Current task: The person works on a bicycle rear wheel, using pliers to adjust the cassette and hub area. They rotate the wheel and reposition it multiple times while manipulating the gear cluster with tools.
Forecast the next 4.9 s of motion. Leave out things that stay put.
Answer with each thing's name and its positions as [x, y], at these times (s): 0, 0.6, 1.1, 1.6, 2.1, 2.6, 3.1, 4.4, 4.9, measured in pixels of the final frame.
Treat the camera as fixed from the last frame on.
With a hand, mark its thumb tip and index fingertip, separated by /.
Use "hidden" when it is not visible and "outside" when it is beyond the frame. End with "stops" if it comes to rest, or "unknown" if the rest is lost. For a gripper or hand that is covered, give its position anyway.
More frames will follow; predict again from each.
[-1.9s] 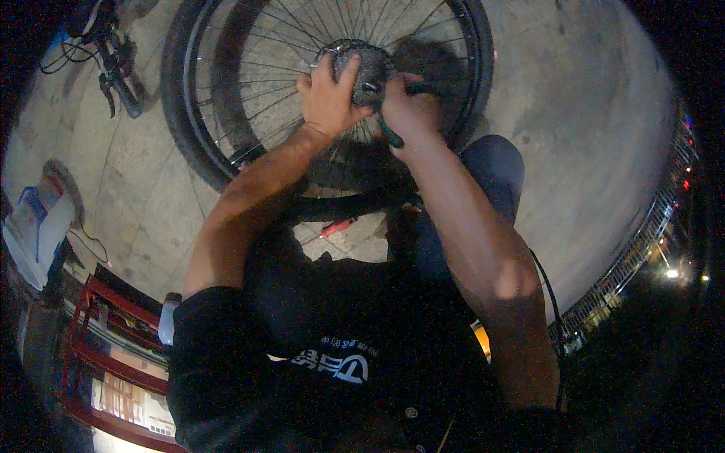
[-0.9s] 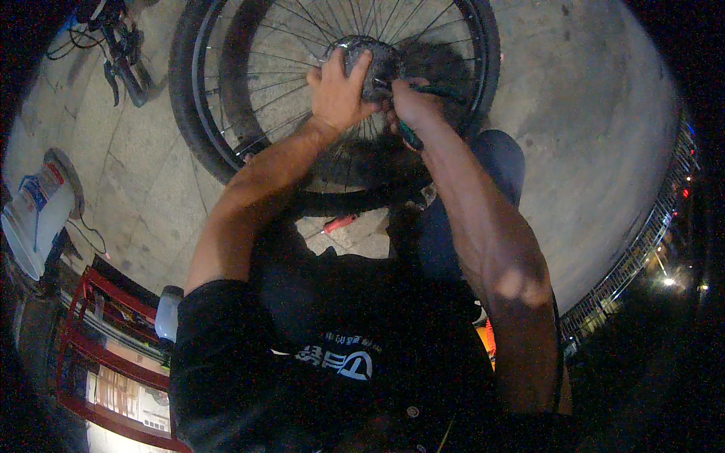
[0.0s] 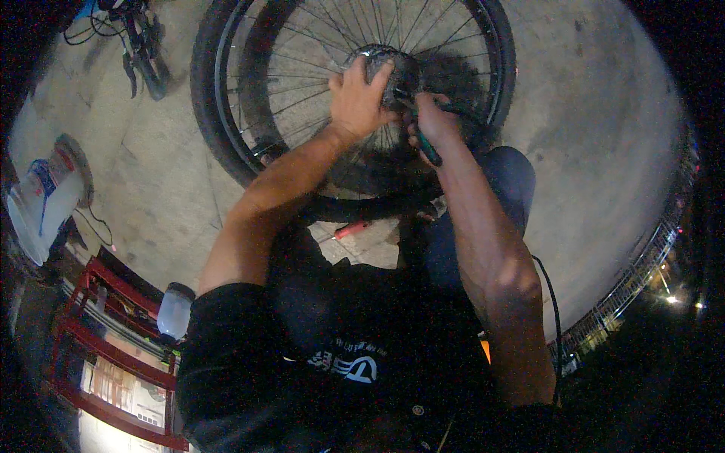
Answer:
right hand: [416, 97]/[413, 111] [407, 92]/[401, 111] [410, 92]/[411, 109] [409, 93]/[417, 97] [408, 90]/[417, 100] [415, 92]/[421, 99] [409, 88]/[404, 106] stops

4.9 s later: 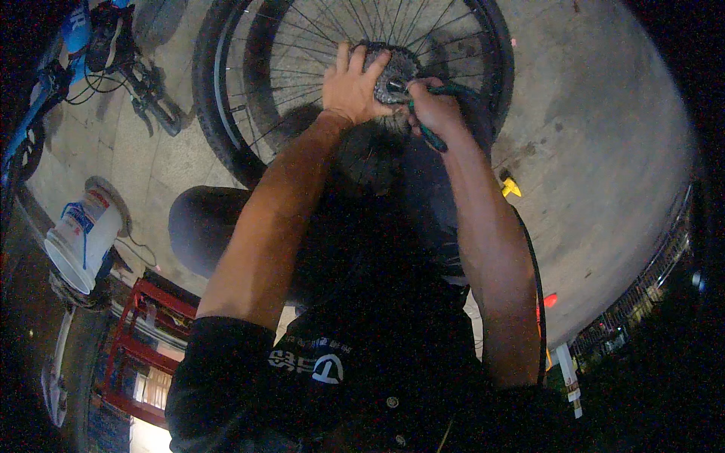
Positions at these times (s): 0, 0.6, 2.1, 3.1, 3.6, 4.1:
left hand: [397, 110]/[388, 53] [397, 112]/[393, 57] [393, 111]/[394, 62] [397, 109]/[403, 57] [399, 109]/[406, 61] [397, 110]/[408, 62]
right hand: [406, 84]/[407, 104] [406, 86]/[406, 102] [406, 85]/[413, 85] [404, 91]/[410, 96] [407, 82]/[407, 113] [408, 81]/[417, 86]

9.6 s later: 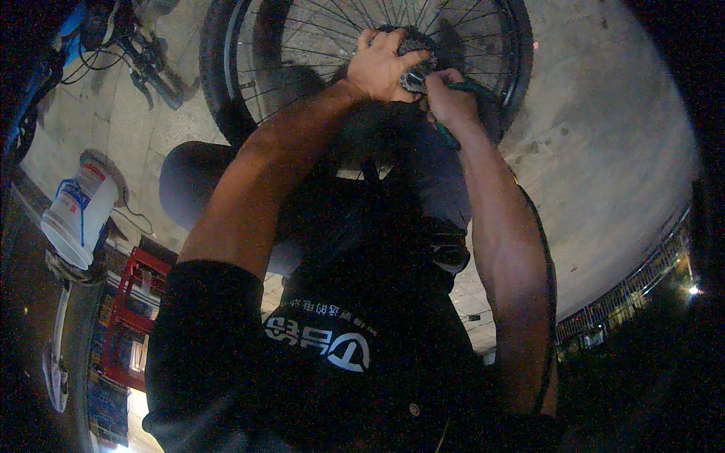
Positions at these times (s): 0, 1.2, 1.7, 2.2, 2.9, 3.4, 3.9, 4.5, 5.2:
left hand: [411, 94]/[428, 55] [415, 97]/[431, 54] [415, 95]/[429, 57] [417, 100]/[429, 57] [413, 96]/[430, 55] [413, 94]/[427, 54] [414, 95]/[430, 54] [411, 96]/[423, 44] [400, 97]/[412, 39]
right hand: [426, 75]/[431, 87] [426, 73]/[436, 74] [426, 73]/[435, 76] [426, 74]/[436, 80] [425, 73]/[435, 83] [422, 79]/[431, 91] [423, 75]/[428, 88] [427, 75]/[435, 71] [426, 81]/[428, 68]

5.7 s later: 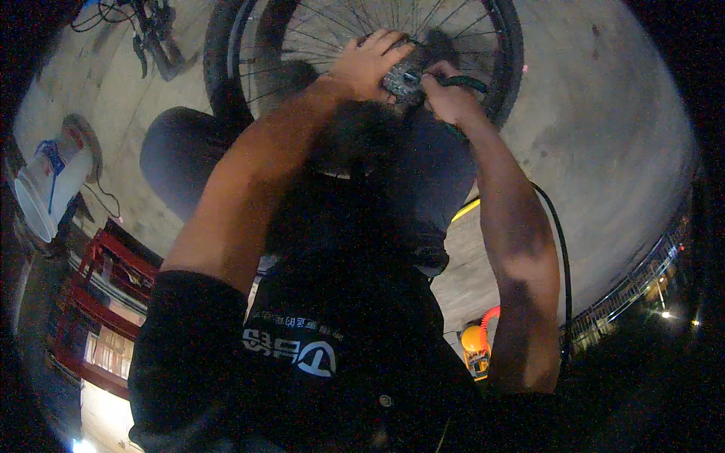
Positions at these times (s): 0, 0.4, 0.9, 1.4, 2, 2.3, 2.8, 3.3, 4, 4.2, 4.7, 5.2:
bicycle rear wheel with cassette: [391, 61] [395, 59] [404, 55] [396, 58] [392, 59] [394, 61] [396, 64] [372, 77] [276, 46] [272, 32] [411, 99] [526, 295]
green-handled needle-nose pliers: [445, 91] [446, 80] [447, 68] [434, 70] [434, 80] [440, 84] [439, 100] [472, 110] [493, 142] [522, 155] [531, 174] [521, 169]
left hand: [389, 98]/[414, 45] [389, 89]/[417, 39] [391, 87]/[419, 31] [394, 86]/[417, 37] [404, 68]/[414, 85] [394, 74]/[419, 94] [401, 73]/[436, 83] outside [263, 84]/[240, 33] [270, 86]/[244, 12] [390, 227]/[377, 2] [611, 337]/[673, 286]
right hand: [422, 76]/[429, 73] [421, 70]/[425, 66] [424, 61]/[427, 59] [411, 70]/[415, 56] [418, 86]/[418, 63] [424, 92]/[423, 71] [434, 100]/[426, 82] [460, 101]/[451, 86] [475, 132]/[483, 114] [502, 145]/[516, 133] [524, 158]/[534, 146] [518, 134]/[520, 122]

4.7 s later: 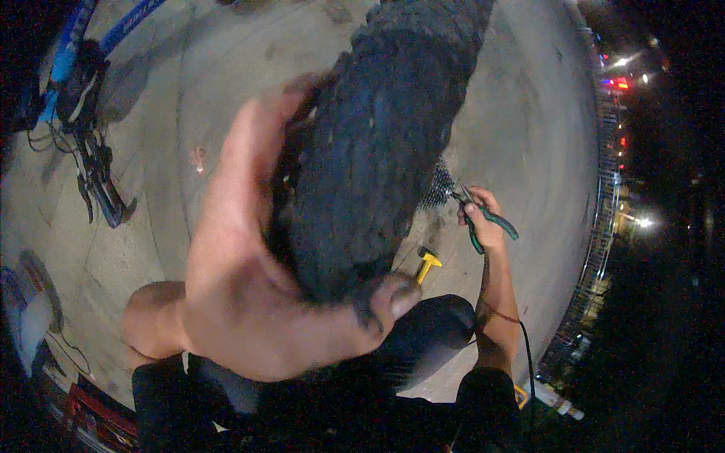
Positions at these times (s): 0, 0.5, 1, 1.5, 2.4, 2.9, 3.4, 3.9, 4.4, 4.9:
bicycle rear wheel with cassette: [397, 170] [553, 305] [524, 250] [415, 161] [447, 159] [388, 112] [347, 98] [286, 77] [283, 82] [270, 67]
green-handled needle-nose pliers: [478, 215] [466, 217] [456, 206] [462, 197] [447, 192] [459, 195] [467, 202] [436, 174] [430, 165] [425, 150]
left hand: [418, 324]/[327, 74] [638, 266]/[655, 179] [628, 155]/[604, 114] [417, 109]/[381, 103] [448, 122]/[407, 102] [390, 77]/[378, 82] [267, 55]/[248, 56] unknown
right hand: [466, 205]/[468, 189] [451, 187]/[447, 175] [456, 191]/[448, 180] [457, 172]/[454, 159] [456, 176]/[449, 158] [464, 182]/[456, 163] [476, 185]/[454, 164] [442, 147]/[416, 135] [436, 148]/[412, 136] [434, 138]/[406, 124]

